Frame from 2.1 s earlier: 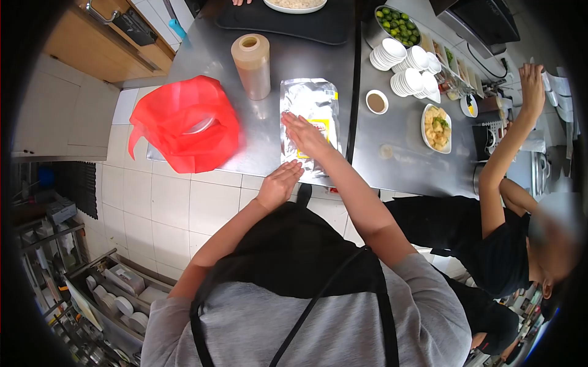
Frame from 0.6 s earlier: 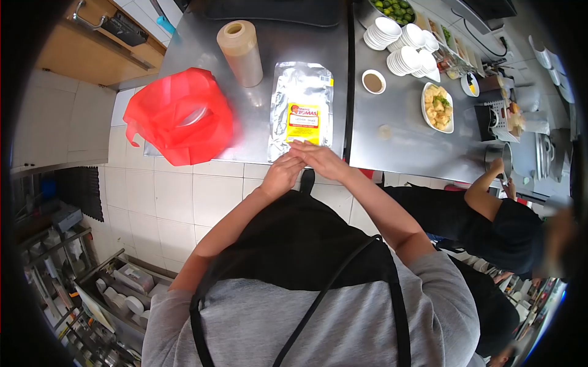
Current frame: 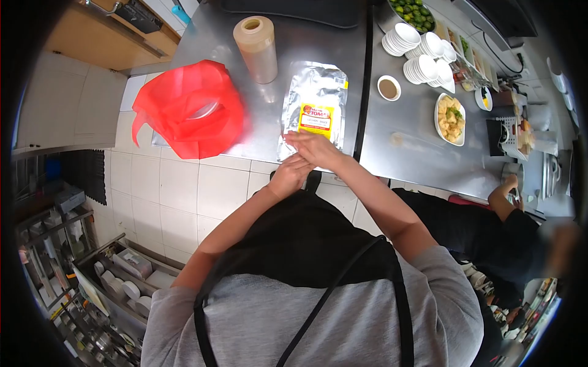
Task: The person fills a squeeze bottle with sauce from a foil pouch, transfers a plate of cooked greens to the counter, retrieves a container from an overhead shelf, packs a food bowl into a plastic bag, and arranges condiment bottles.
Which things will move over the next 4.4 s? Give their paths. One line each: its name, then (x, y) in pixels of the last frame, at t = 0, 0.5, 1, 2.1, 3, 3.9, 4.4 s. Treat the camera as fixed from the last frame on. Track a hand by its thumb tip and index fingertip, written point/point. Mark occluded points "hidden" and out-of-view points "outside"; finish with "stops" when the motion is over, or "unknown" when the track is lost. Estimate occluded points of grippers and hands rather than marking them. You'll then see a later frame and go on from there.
white square plate of cooked greens: hidden hidden (128, 339) (128, 339) (133, 338) (65, 222) (94, 202)
left hand: (306, 172)/(314, 165) (301, 174)/(313, 159) (154, 276)/(148, 273) (118, 323)/(116, 320) (135, 335)/(137, 337) (68, 236)/(67, 227) (86, 191)/(93, 179)
right hand: (295, 148)/(287, 140) (292, 109)/(287, 97) (168, 260)/(160, 258) (90, 211)/(90, 208) (103, 223)/(105, 219) (159, 230)/(165, 223) (206, 256)/(217, 253)

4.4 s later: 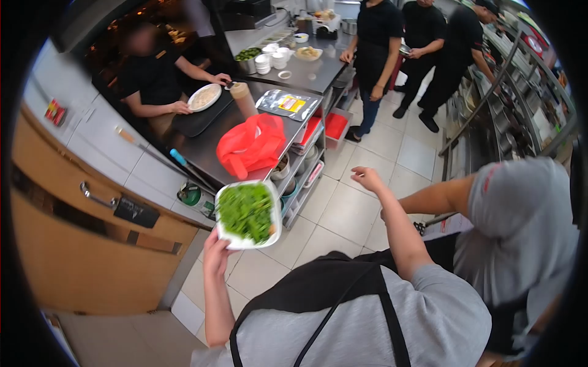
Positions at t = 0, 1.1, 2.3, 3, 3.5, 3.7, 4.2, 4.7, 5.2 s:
white square plate of cooked greens: (247, 214) (333, 58) (328, 33) (323, 27) (322, 26) (323, 27) (324, 30) stops
metal spoon: hidden hidden hidden (350, 20) (324, 20) (322, 21) (323, 28) (329, 27) (332, 31)
left hand: (229, 241)/(229, 223) (320, 69)/(321, 66) (322, 39)/(319, 40) (317, 35)/(313, 34) (317, 34)/(314, 33) (317, 35)/(314, 34) (318, 38)/(317, 38) stops
right hand: (352, 177)/(353, 171) (363, 67)/(362, 65) (357, 21)/(358, 22) (354, 16)/(354, 16) (336, 20)/(331, 18) (337, 23)/(331, 21) (339, 28)/(333, 27) (343, 32)/(337, 29) (345, 27)/(339, 27)

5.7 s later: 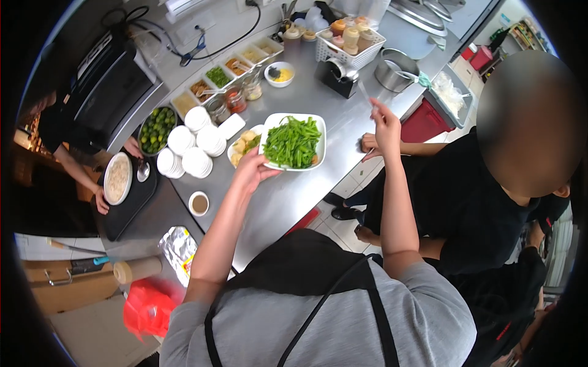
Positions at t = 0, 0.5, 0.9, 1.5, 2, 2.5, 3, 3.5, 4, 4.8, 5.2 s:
silver foil sauce pouch with yellow label: (180, 253) (180, 253) (180, 253) (180, 253) (180, 253) (180, 253) (180, 253) (180, 253) (180, 253) (180, 253) (192, 266)
white square plate of cooked greens: (293, 141) (294, 124) (310, 111) (309, 97) (310, 105) (289, 187) (244, 217) (212, 218) (147, 223) (139, 229) (139, 229)
metal spoon: (366, 95) (391, 62) hidden hidden hidden hidden hidden hidden hidden hidden hidden
green cloth: (424, 81) (424, 81) (424, 81) (425, 77) (425, 63) (287, 138) (261, 163) (289, 190) (297, 184) (262, 210) (262, 210)
left hand: (269, 158)/(273, 147) (266, 146)/(270, 134) (282, 130)/(286, 119) (284, 109)/(285, 101) (278, 121)/(283, 108) (252, 179)/(264, 168) (212, 221)/(224, 210) (192, 235)/(196, 220) (154, 238)/(155, 235) (171, 271)/(168, 272) (181, 276)/(174, 276)
right hand: (375, 114)/(371, 102) (396, 67)/(397, 69) (430, 77)/(431, 75) (416, 82)/(420, 81) (437, 53)/(435, 52) (275, 128)/(276, 130) (246, 169)/(242, 162) (277, 182)/(278, 172) (304, 193)/(299, 183) (227, 235)/(217, 226) (209, 263)/(198, 248)

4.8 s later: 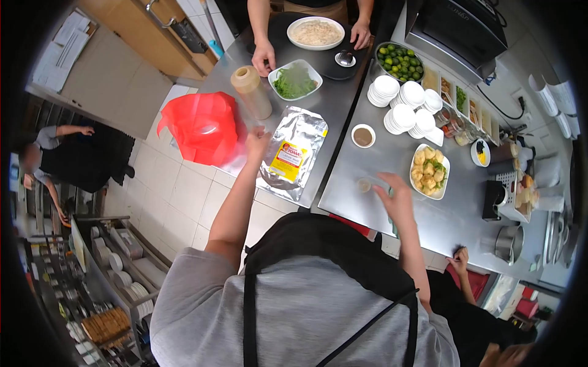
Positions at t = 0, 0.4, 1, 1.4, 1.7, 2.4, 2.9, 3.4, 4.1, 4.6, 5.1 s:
silver foil sauce pouch with yellow label: (293, 153) (291, 155) (291, 148) (200, 100) (183, 95) (181, 85) (181, 82) (180, 79) stops
left hand: (268, 133)/(261, 129) (269, 146)/(262, 138) (270, 138)/(265, 119) (195, 87)/(204, 68) (192, 75)/(203, 55) (194, 68)/(210, 52) (195, 67)/(213, 50) (204, 57)/(216, 48) (205, 56)/(217, 47) (212, 53)/(225, 43) (211, 51)/(226, 44)
right hand: (377, 189)/(380, 175) (312, 174)/(319, 155) (290, 155)/(311, 137) (214, 120)/(223, 95) (195, 111)/(199, 87) (201, 88)/(197, 83) (208, 79)/(206, 73) (205, 78)/(207, 72) (217, 70)/(211, 68) (210, 70)/(212, 66) (222, 66)/(214, 66)

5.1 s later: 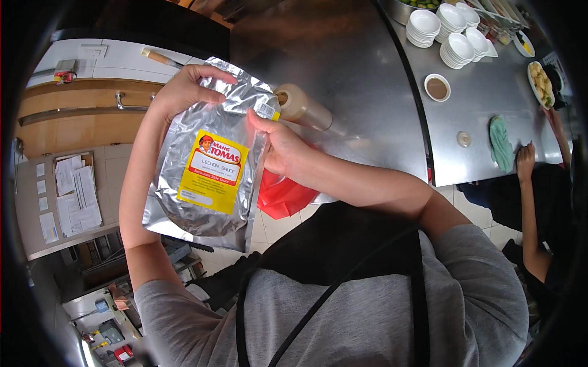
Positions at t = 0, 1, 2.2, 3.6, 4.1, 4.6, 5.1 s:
silver foil sauce pouch with yellow label: (214, 158) (217, 157) (219, 157) (299, 158) (296, 167) (301, 163) (289, 158)
translucent squeeze bottle: (304, 107) (304, 107) (304, 107) (299, 113) (298, 111) (298, 109) (332, 98)
translucent bottle cap: (464, 139) (464, 139) (464, 139) (273, 103) (270, 102) (302, 84) (346, 64)
left hand: (224, 101)/(234, 82) (223, 101)/(240, 84) (225, 102)/(244, 86) (296, 123)/(267, 100) (296, 118)/(274, 102) (294, 115)/(273, 99) (264, 137)/(246, 112)
right hand: (252, 110)/(241, 114) (254, 102)/(243, 106) (276, 93)/(248, 102) (285, 104)/(260, 100) (243, 103)/(276, 86) (277, 108)/(278, 94) (336, 97)/(348, 56)

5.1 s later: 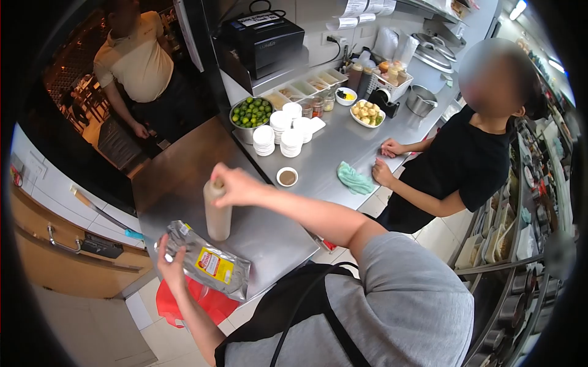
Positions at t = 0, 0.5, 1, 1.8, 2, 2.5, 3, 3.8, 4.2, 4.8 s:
silver foil sauce pouch with yellow label: (206, 261) (212, 249) (200, 269) outside outside outside outside hidden hidden hidden
translucent squeeze bottle: (218, 210) (364, 121) (367, 122) hidden hidden hidden hidden hidden hidden hidden
translucent bottle cap: (218, 184) (367, 102) hidden hidden hidden hidden hidden hidden hidden hidden
left hand: (184, 250)/(168, 235) (177, 246)/(160, 232) (168, 289)/(148, 288) outside outside outside outside outside outside outside
right hand: (218, 205)/(218, 180) (359, 111)/(369, 97) (368, 117)/(369, 102) (211, 335)/(196, 333) (196, 366)/(185, 361) (130, 357)/(129, 357) outside unknown

